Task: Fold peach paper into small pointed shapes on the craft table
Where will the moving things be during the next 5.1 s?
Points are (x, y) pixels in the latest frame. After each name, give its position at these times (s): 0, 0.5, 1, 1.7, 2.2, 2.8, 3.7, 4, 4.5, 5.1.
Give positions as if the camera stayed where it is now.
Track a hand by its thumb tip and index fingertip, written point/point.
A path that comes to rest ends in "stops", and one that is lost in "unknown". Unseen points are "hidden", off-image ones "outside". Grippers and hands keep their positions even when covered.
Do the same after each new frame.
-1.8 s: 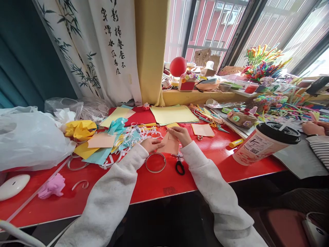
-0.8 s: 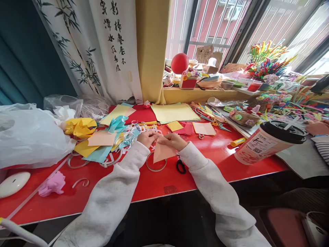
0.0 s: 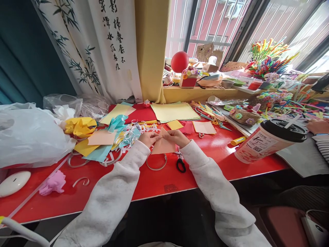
peach origami paper: (164, 143) (165, 142) (167, 143) (168, 147) (168, 145) (169, 143) (161, 125) (167, 125) (168, 126) (169, 128)
left hand: (163, 137)/(160, 138) (164, 137)/(161, 139) (166, 139)/(160, 139) (167, 141)/(161, 142) (166, 142)/(161, 143) (166, 146)/(159, 146) (153, 128)/(152, 128) (159, 132)/(158, 128) (158, 133)/(159, 128) (160, 132)/(160, 130)
right hand: (162, 136)/(167, 140) (164, 134)/(171, 137) (164, 134)/(172, 137) (164, 131)/(165, 134) (166, 129)/(167, 133) (167, 129)/(168, 131) (158, 136)/(157, 139) (162, 131)/(162, 136) stops

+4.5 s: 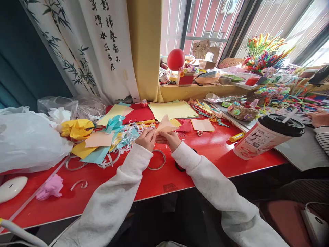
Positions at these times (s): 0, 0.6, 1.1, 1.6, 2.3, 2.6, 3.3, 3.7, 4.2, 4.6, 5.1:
peach origami paper: (166, 126) (167, 127) (166, 126) (164, 138) (158, 147) (159, 148) (159, 148) (160, 148) (158, 150) (160, 151) (162, 151)
left hand: (155, 133)/(156, 127) (157, 131)/(158, 130) (160, 133)/(157, 134) (156, 133)/(155, 134) (152, 127)/(154, 130) (154, 130)/(153, 132) (156, 134)/(155, 132) stops
right hand: (158, 132)/(157, 134) (159, 130)/(159, 135) (159, 131)/(160, 137) (162, 131)/(165, 124) (155, 138)/(155, 142) (154, 140)/(154, 142) (156, 137)/(154, 141) (157, 138)/(156, 142) (156, 140)/(156, 144) (155, 144)/(157, 146) (157, 142)/(161, 145)

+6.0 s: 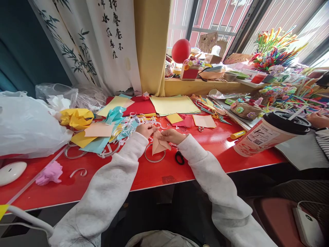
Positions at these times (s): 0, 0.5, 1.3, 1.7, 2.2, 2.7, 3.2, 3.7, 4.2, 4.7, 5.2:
peach origami paper: (159, 143) (156, 140) (167, 129) (163, 124) (161, 123) (161, 129) (165, 125) (162, 125) (163, 127) (160, 127) (160, 126)
left hand: (159, 127)/(156, 132) (155, 123)/(151, 129) (160, 134)/(163, 129) (160, 133)/(162, 127) (160, 132)/(160, 128) (161, 129)/(161, 124) (159, 132)/(163, 130) (161, 135)/(162, 133) (159, 133)/(163, 129) (161, 136)/(160, 134) (163, 136)/(163, 135)
right hand: (157, 139)/(163, 141) (159, 141)/(164, 141) (165, 122)/(165, 123) (165, 127)/(163, 125) (164, 126)/(164, 124) (161, 129)/(162, 131) (164, 125)/(164, 124) (162, 127)/(163, 127) (163, 127)/(163, 127) (160, 130)/(163, 130) (161, 130)/(163, 130)

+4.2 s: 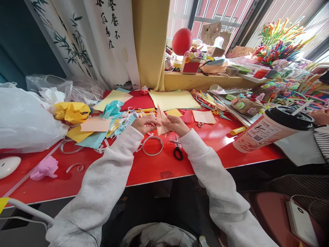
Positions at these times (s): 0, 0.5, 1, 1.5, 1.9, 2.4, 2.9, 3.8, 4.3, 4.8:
peach origami paper: (162, 121) (158, 122) (159, 121) (161, 120) (161, 120) (161, 118) (162, 118) (161, 119) (157, 118) (155, 115)
left hand: (158, 128)/(161, 124) (159, 131)/(159, 130) (161, 131)/(161, 130) (162, 124)/(157, 125) (161, 124)/(155, 123) (161, 123)/(156, 122) (165, 126)/(160, 128) (159, 119)/(155, 122) (158, 118)/(153, 120) (158, 119)/(154, 116)
right hand: (161, 121)/(162, 122) (159, 125)/(161, 125) (159, 125)/(161, 125) (160, 121)/(162, 123) (161, 118)/(163, 123) (161, 121)/(163, 122) (162, 119)/(163, 123) (161, 121)/(165, 125) (168, 113)/(164, 114) (159, 125)/(156, 124)

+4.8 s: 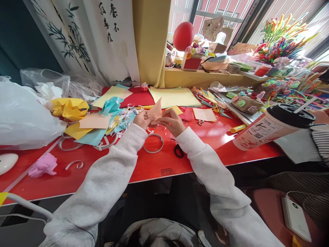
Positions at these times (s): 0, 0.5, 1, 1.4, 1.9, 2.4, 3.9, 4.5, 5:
peach origami paper: (155, 112) (156, 112) (157, 113) (158, 115) (157, 115) (156, 116) (153, 119) (154, 122) (158, 120)
left hand: (158, 116)/(154, 113) (158, 117)/(155, 116) (158, 116)/(157, 118) (161, 117)/(158, 120) (160, 117)/(156, 119) (159, 117)/(157, 118) (158, 117)/(155, 120) (157, 117)/(154, 119) (157, 117)/(153, 115)

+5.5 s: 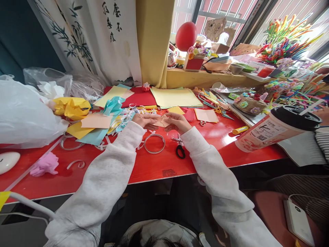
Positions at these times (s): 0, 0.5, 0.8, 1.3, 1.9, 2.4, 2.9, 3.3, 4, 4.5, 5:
peach origami paper: (161, 121) (161, 122) (160, 126) (159, 128) (162, 126) (164, 123) (164, 125) (165, 126) (166, 128) stops
left hand: (159, 122)/(160, 116) (160, 120)/(160, 115) (163, 124)/(159, 122) (163, 127)/(159, 126) (163, 124)/(162, 120) (158, 123)/(161, 118) (158, 124)/(160, 121) (161, 120)/(160, 121) (161, 122)/(160, 124) (159, 123)/(159, 124) (159, 121)/(154, 117)
right hand: (166, 121)/(164, 116) (164, 121)/(162, 120) (161, 124)/(163, 123) (161, 125)/(162, 122) (165, 124)/(165, 120) (169, 120)/(168, 119) (164, 122)/(165, 121) (164, 124)/(162, 121) (162, 125)/(160, 126) (161, 127)/(159, 130) (161, 127)/(159, 129)

